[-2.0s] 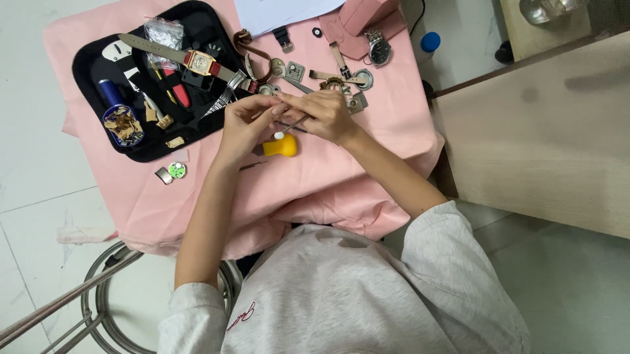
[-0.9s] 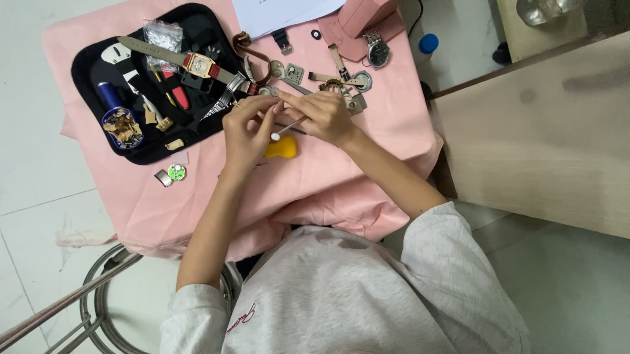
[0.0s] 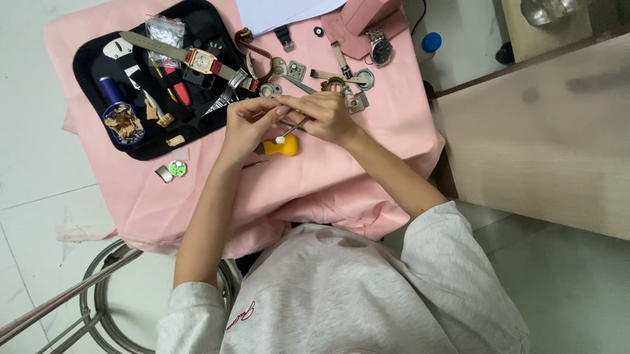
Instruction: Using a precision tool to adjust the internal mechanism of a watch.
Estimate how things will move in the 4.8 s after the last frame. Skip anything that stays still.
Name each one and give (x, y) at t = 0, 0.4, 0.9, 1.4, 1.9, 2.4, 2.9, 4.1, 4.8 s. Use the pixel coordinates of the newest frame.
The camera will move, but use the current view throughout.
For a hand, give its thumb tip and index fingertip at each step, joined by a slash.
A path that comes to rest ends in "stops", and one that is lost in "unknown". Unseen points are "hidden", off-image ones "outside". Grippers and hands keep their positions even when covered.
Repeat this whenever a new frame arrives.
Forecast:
left hand: (282, 110)/(284, 106) (280, 109)/(285, 106) (278, 114)/(282, 105) (277, 113)/(283, 103) (276, 114)/(283, 108) (272, 115)/(283, 108) (275, 117)/(280, 109) (271, 118)/(281, 109) (287, 115)/(280, 110)

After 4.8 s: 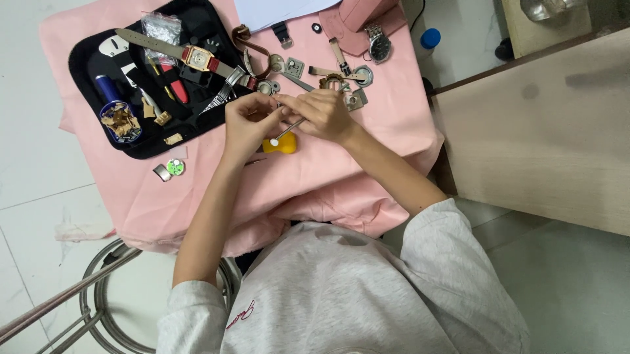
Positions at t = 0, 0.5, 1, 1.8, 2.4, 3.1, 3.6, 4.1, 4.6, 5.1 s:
left hand: (286, 113)/(278, 108) (282, 110)/(279, 104) (279, 111)/(281, 106) stops

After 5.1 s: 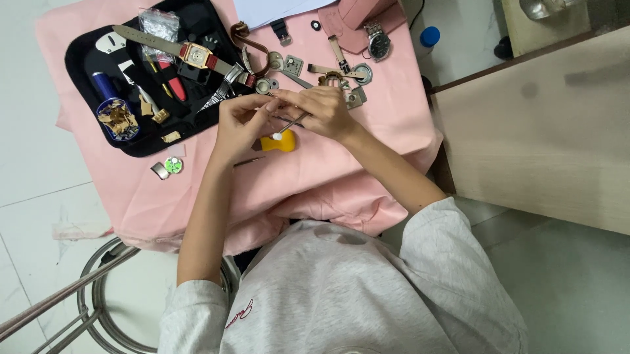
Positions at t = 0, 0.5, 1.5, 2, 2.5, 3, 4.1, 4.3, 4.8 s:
small watchmaker's hammer with white tip: (292, 124) (306, 106) (284, 130) (315, 116) (312, 124) stops
tiny metal watch part: (275, 97) (262, 86) (253, 82) (260, 84) (289, 99) hidden hidden hidden hidden
thin metal pin punch: (288, 121) (288, 121) (274, 116) (298, 99) (294, 98) stops
left hand: (275, 107)/(282, 105) (258, 90)/(264, 91) (252, 83)/(257, 80) (258, 88)/(261, 85) (284, 104)/(286, 100) (286, 110)/(288, 106) stops
right hand: (281, 107)/(274, 93) (288, 91)/(284, 80) (278, 128)/(278, 116) (293, 104)/(293, 95) (297, 100)/(297, 98) (299, 101)/(297, 93) (297, 101)/(291, 90) stops

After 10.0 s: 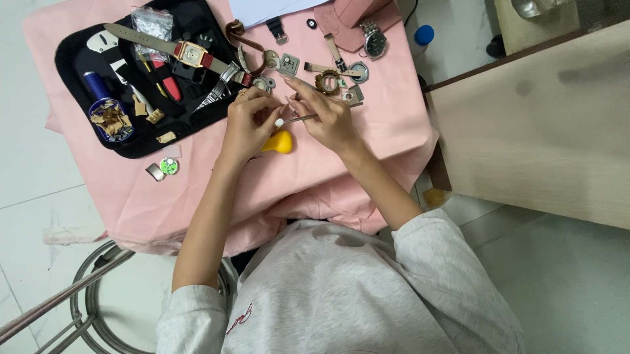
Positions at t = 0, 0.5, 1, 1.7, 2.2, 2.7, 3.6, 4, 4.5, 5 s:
right hand: (290, 98)/(283, 81) (290, 98)/(284, 81) (291, 97)/(284, 81) (293, 98)/(286, 81) (297, 94)/(295, 76) (295, 95)/(301, 77) (292, 99)/(293, 84) (290, 100)/(288, 83) stops

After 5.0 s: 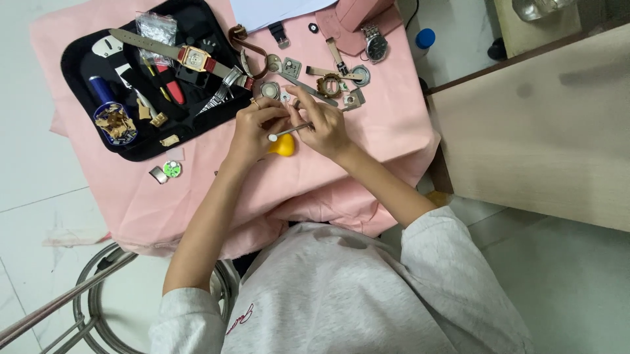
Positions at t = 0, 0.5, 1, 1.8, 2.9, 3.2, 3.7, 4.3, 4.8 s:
small watchmaker's hammer with white tip: (296, 129) (300, 127) (306, 126) (308, 126) (308, 125) (307, 125) (310, 124) (345, 93) (353, 110)
right hand: (293, 102)/(290, 84) (295, 102)/(293, 85) (296, 103)/(297, 89) (295, 105)/(296, 95) (297, 102)/(300, 90) (296, 101)/(298, 89) (292, 103)/(297, 90) (323, 103)/(332, 96) (352, 111)/(347, 120)

